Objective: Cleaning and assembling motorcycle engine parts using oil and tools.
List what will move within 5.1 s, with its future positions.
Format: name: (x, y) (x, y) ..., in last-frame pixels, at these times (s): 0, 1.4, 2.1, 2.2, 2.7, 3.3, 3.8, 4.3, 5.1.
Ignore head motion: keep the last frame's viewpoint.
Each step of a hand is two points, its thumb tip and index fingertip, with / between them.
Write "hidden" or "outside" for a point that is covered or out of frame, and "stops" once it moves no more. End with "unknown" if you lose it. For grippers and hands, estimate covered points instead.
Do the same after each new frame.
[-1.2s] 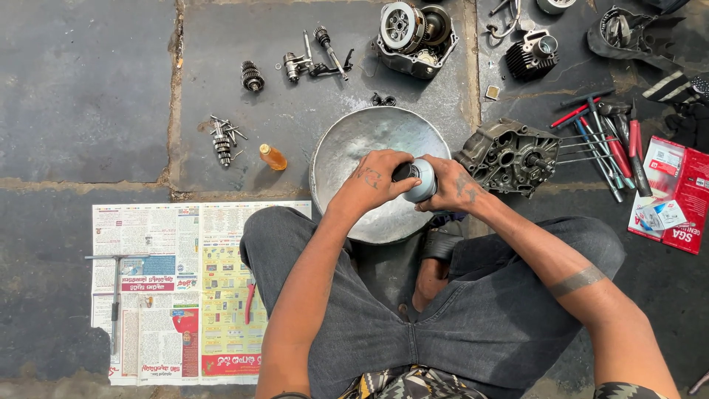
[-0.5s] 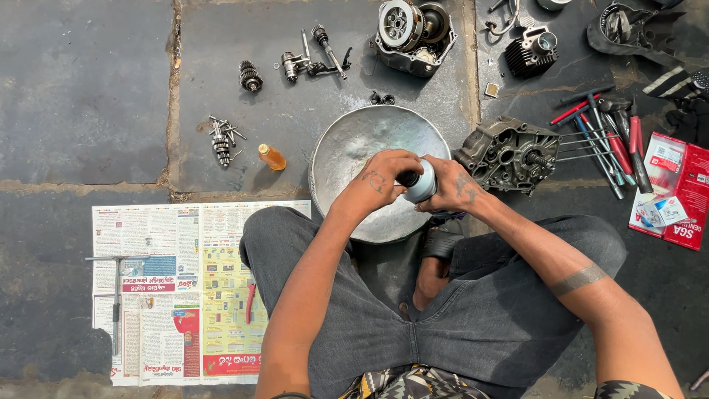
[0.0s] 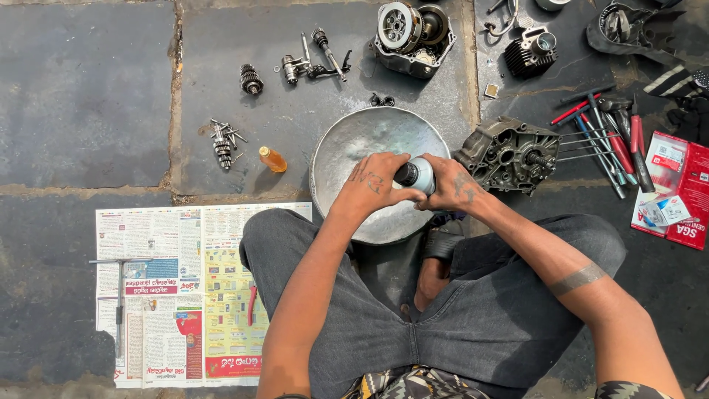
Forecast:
grey oil bottle with black cap: (420, 178) (420, 178) (425, 198) (426, 198) (493, 176) (537, 231) (502, 199) stops
left hand: (418, 201)/(407, 159) (422, 168)/(393, 158) (431, 183)/(416, 179) (434, 188)/(415, 181) (454, 194)/(456, 164) (452, 194)/(455, 178) (631, 156)/(631, 145) (663, 313)/(662, 300) (540, 273)/(563, 272)
right hand: (413, 210)/(414, 169) (415, 202)/(427, 167) (425, 219)/(421, 186) (425, 224)/(424, 189) (495, 203)/(504, 155) (537, 224)/(573, 229) (521, 232)/(543, 229) (650, 308)/(671, 316) (653, 310)/(703, 318)

